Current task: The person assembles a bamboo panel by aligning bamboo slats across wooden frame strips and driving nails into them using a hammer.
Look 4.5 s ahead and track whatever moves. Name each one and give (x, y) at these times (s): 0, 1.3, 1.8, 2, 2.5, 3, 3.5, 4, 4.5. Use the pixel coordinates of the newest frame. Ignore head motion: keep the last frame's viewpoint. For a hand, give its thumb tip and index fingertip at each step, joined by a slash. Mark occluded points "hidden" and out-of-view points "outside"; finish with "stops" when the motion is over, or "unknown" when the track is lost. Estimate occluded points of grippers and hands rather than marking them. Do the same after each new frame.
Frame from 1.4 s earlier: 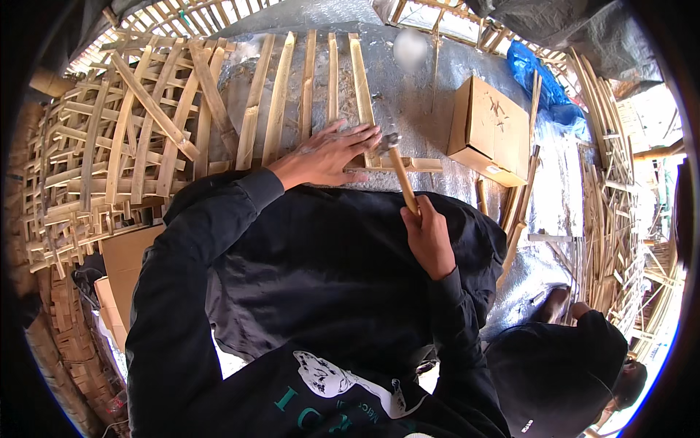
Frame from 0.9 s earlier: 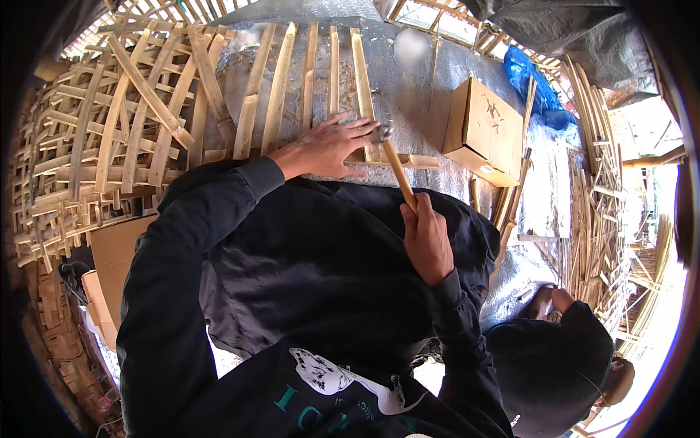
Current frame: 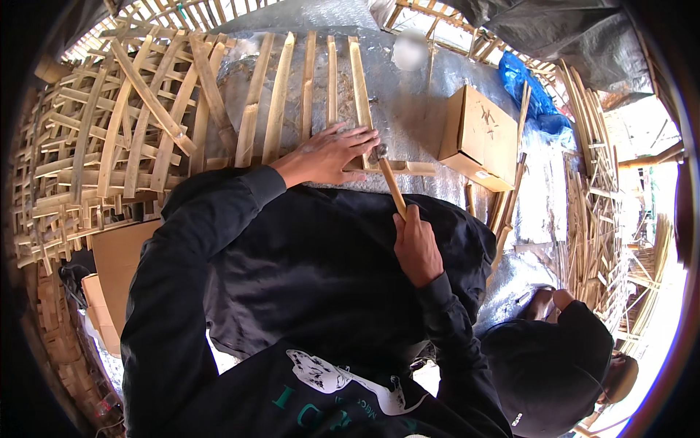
wooden-handled hammer: (393, 186) (394, 186) (422, 173) (397, 178) (416, 178) (397, 177) (405, 177) (394, 177) (394, 182)

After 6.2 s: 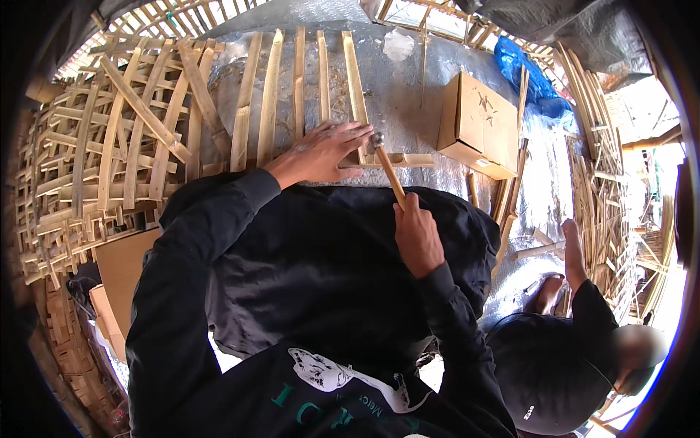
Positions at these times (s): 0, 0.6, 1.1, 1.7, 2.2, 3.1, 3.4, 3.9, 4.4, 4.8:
wooden-handled hammer: (390, 175) (387, 179) (395, 162) (398, 163) (391, 186) (395, 172) (418, 153) (429, 156) stops
bamboo panel of five slats on a crosspiece: (299, 105) (299, 105) (299, 105) (299, 105) (299, 105) (299, 105) (305, 103) (298, 106) (306, 88) (303, 21)
left hand: (360, 174)/(371, 135) (360, 172)/(371, 124) (358, 169)/(365, 123) (359, 168)/(368, 124) (362, 171)/(374, 128) (362, 169)/(371, 118) (357, 168)/(370, 118) (396, 169)/(397, 140) (421, 79)/(398, 75) unknown
right hand: (397, 207)/(409, 206) (393, 207)/(406, 207) (391, 203)/(404, 204) (397, 202)/(409, 205) (396, 213)/(408, 216) (393, 209)/(404, 214) (421, 186)/(431, 187) (433, 176)/(445, 172) stops

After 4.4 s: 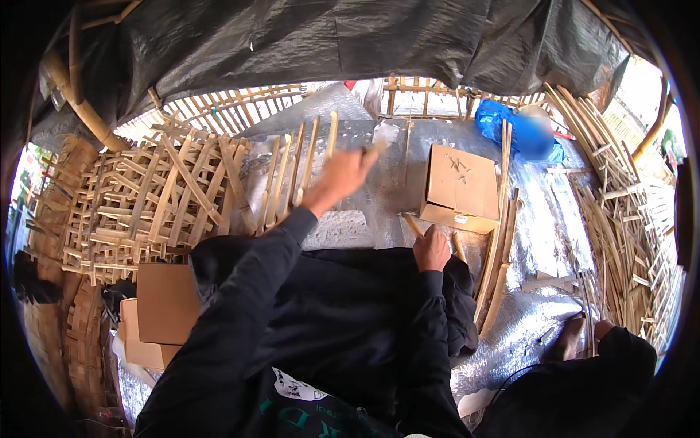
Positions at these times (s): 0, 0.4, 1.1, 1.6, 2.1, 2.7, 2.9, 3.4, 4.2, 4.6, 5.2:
wooden-handled hammer: (415, 228) (415, 228) (420, 219) (431, 205) (384, 225) (372, 240) (374, 241) (351, 243) (327, 253) (326, 260) (326, 263)
bamboo panel of five slats on a crosspiece: (295, 175) (278, 129) (336, 175) (351, 187) stops
left hand: (375, 156)/(364, 158) (214, 19)/(212, 45) (235, 189)/(244, 196) (262, 218)/(271, 224) (290, 245)/(282, 235) (311, 244)/(328, 221) (313, 248)/(333, 214) (308, 250)/(333, 208) (308, 245)/(331, 208) (304, 249)/(331, 209) (300, 245)/(329, 208)
right hand: (419, 238)/(430, 235) (422, 240)/(430, 234) (424, 233)/(433, 230) (430, 227)/(436, 225) (394, 245)/(400, 239) (382, 262)/(388, 256) (383, 264)/(389, 259) (363, 266)/(368, 258) (346, 273)/(346, 261) (351, 274)/(350, 260) (353, 277)/(350, 261)

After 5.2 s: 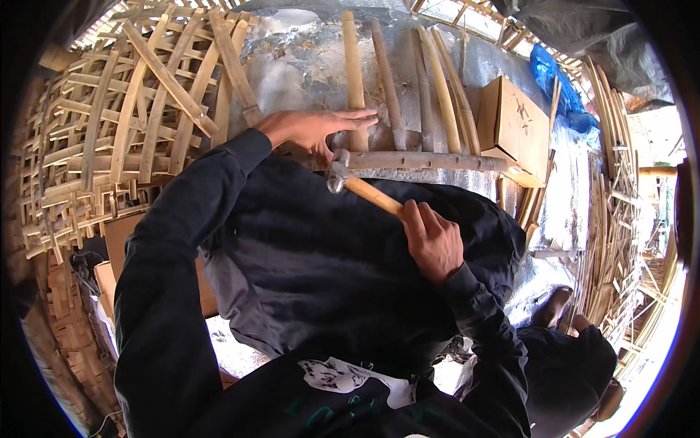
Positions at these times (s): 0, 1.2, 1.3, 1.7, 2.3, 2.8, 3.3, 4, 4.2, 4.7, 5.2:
wooden-handled hammer: (376, 197) (400, 176) (397, 168) (408, 157) (404, 165) (413, 151) (412, 140) (517, 155) (508, 143) stops
bamboo panel of five slats on a crosspiece: (424, 105) (428, 108) (424, 107) (426, 106) (428, 105) (427, 105) (423, 105) (420, 109) (409, 99) (401, 100) (402, 101)
left hand: (330, 161)/(381, 121) (330, 176)/(378, 127) (327, 178)/(373, 129) (328, 171)/(370, 128) (336, 176)/(374, 126) (335, 176)/(374, 128) (329, 174)/(370, 127) (362, 106)/(361, 85) (394, 90)/(388, 70) (409, 99)/(391, 86) (412, 98)/(393, 92)
right hand: (411, 220)/(411, 202) (415, 203)/(428, 195) (416, 203)/(428, 193) (415, 200)/(426, 190) (420, 186)/(431, 182) (424, 188)/(433, 185) (418, 186)/(429, 183) (501, 162)/(498, 174) (493, 154)/(491, 165) stops

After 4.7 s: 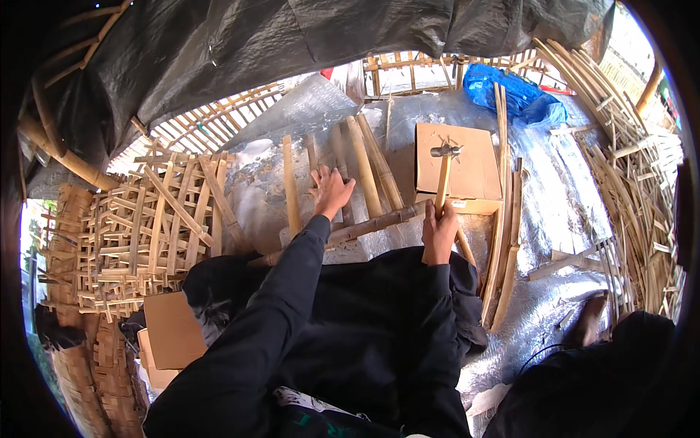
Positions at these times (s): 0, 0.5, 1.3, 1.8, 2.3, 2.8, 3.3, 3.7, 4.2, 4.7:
wooden-handled hammer: (443, 183) (443, 183) (442, 179) (450, 180) (450, 183) (448, 183) (431, 180) (416, 174) (403, 187) (408, 189)
bamboo panel of five slats on a crosspiece: (343, 186) (343, 187) (342, 187) (329, 171) (234, 86) (257, 136) (273, 181) (278, 197) (277, 203) (280, 204)
left hand: (352, 182)/(336, 177) (353, 181)/(338, 182) (383, 228)/(376, 196) (351, 192)/(363, 167) (203, 55)/(209, 43) (239, 150)/(238, 153) (261, 209)/(246, 203) (266, 226)/(251, 217) (266, 230)/(266, 222) (265, 236)/(255, 225)
right hand: (430, 201)/(433, 212) (430, 201)/(431, 210) (429, 198)/(432, 208) (434, 196)/(434, 206) (434, 194)/(438, 207) (429, 193)/(432, 206) (421, 199)/(424, 211) (400, 193)/(411, 202) (386, 206)/(399, 211) (390, 207)/(401, 209)

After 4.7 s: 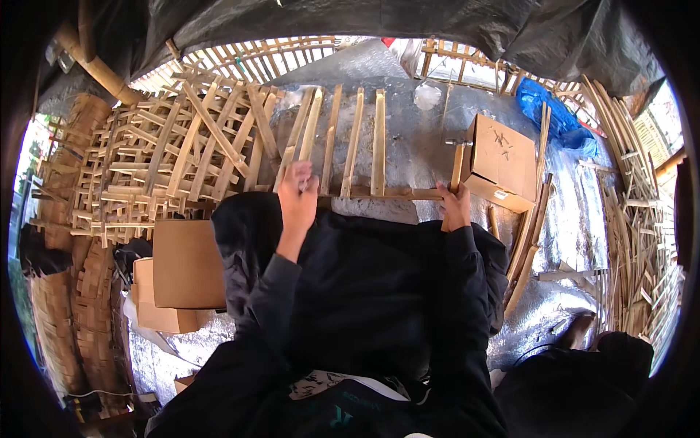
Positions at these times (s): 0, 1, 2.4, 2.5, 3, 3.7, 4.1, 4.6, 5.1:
wooden-handled hammer: (457, 170) (467, 179) (401, 182) (400, 179) (403, 150) (401, 112) (402, 146) (398, 151) (400, 109)
left hand: (317, 178)/(307, 164) (339, 169)/(332, 145) (382, 182)/(371, 153) (392, 191)/(380, 162) (395, 200)/(387, 178) (396, 206)/(390, 180) stops
right hand: (438, 181)/(445, 187) (450, 193)/(456, 194) (405, 205)/(414, 199) (405, 206)/(415, 199) (406, 169)/(414, 163) (407, 134)/(409, 132) (408, 166)/(413, 164) (403, 173)/(410, 171) (407, 125)/(412, 123)

